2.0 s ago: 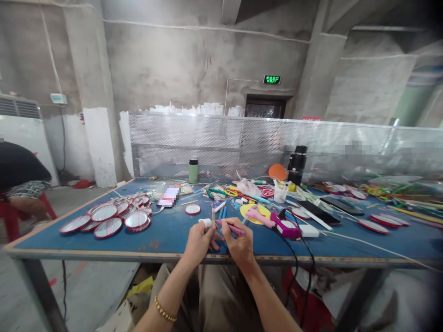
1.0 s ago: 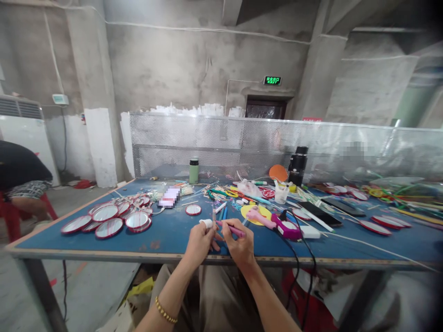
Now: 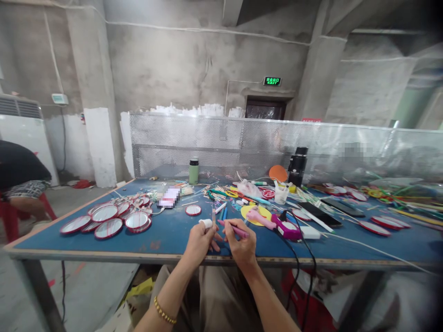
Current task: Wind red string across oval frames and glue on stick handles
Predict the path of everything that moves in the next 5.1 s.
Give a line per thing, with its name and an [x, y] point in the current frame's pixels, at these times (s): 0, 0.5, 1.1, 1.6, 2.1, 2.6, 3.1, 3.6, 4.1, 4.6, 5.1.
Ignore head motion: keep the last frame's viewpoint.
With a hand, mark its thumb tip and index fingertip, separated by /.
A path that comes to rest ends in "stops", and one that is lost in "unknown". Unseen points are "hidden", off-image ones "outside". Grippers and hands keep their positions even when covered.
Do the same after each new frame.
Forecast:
pink pen-shaped tool: [235, 229] [231, 228] [232, 228] [232, 230] [232, 229] [231, 228] [233, 228] [242, 219] [234, 225] [231, 227] [231, 227]
right hand: [227, 223]/[223, 226] [225, 224]/[221, 227] [226, 224]/[221, 228] [225, 225]/[220, 228] [226, 225]/[221, 227] [224, 225]/[220, 228] [225, 224]/[222, 226] [239, 214]/[236, 217] [226, 222]/[222, 224] stops

